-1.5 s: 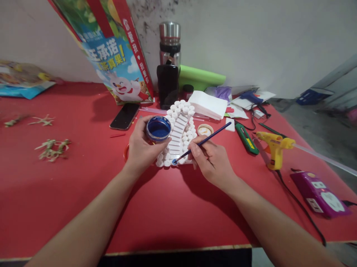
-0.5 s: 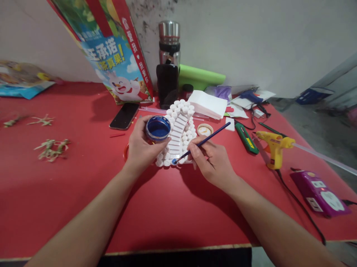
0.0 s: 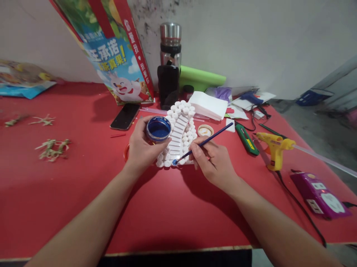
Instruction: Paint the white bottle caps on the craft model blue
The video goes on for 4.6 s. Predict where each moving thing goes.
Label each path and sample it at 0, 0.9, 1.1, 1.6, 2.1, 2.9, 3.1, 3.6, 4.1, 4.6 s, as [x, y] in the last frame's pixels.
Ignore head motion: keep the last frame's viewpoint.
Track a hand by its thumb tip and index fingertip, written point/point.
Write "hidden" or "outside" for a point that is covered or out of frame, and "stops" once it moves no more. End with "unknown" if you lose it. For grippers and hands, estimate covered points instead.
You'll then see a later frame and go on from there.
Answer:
blue-handled paintbrush: [204, 142] [203, 143] [205, 144] [201, 145] [202, 146] [208, 145] [207, 148] [205, 150] [206, 149] [207, 147]
right hand: [190, 145]/[191, 154] [189, 144]/[191, 154] [190, 146]/[190, 156] [190, 149]/[190, 159] [189, 149]/[187, 158] [192, 149]/[191, 154] [192, 152]/[190, 158] [190, 155]/[188, 160] [190, 153]/[190, 160] [191, 150]/[191, 156]

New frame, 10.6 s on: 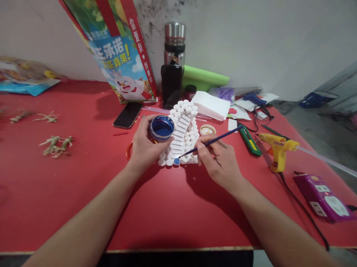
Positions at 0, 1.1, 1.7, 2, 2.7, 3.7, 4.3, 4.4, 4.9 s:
small jar of blue paint: [162, 129] [162, 129] [162, 129] [162, 129] [162, 129] [162, 129] [162, 129] [163, 129] [175, 139]
blue-handled paintbrush: [211, 142] [209, 144] [209, 144] [207, 146] [209, 145] [209, 146] [209, 145] [213, 142] [260, 133]
left hand: [171, 138]/[161, 119] [174, 138]/[161, 119] [174, 138]/[161, 119] [173, 138]/[160, 119] [173, 138]/[161, 119] [172, 138]/[161, 119] [172, 139]/[161, 119] [173, 139]/[162, 120] [182, 149]/[178, 129]
right hand: [197, 146]/[198, 152] [196, 148]/[198, 156] [194, 148]/[195, 152] [192, 150]/[192, 157] [195, 149]/[196, 157] [196, 149]/[197, 157] [197, 148]/[198, 156] [199, 145]/[200, 152] [240, 126]/[226, 137]

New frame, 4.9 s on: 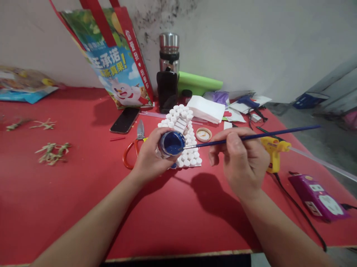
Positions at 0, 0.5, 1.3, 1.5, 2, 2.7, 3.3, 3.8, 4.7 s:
small jar of blue paint: [172, 144] [179, 151] [175, 148] [176, 147] [160, 135] [156, 133] stops
blue-handled paintbrush: [250, 137] [236, 140] [237, 139] [243, 138] [234, 134] [210, 144] stops
left hand: [179, 153]/[174, 133] [183, 159]/[183, 140] [179, 155]/[180, 138] [177, 156]/[179, 137] [170, 142]/[158, 125] [169, 139]/[154, 123] stops
right hand: [231, 131]/[219, 141] [213, 141]/[206, 152] [217, 136]/[210, 149] [220, 134]/[212, 147] [222, 129]/[217, 141] [197, 145]/[195, 155] stops

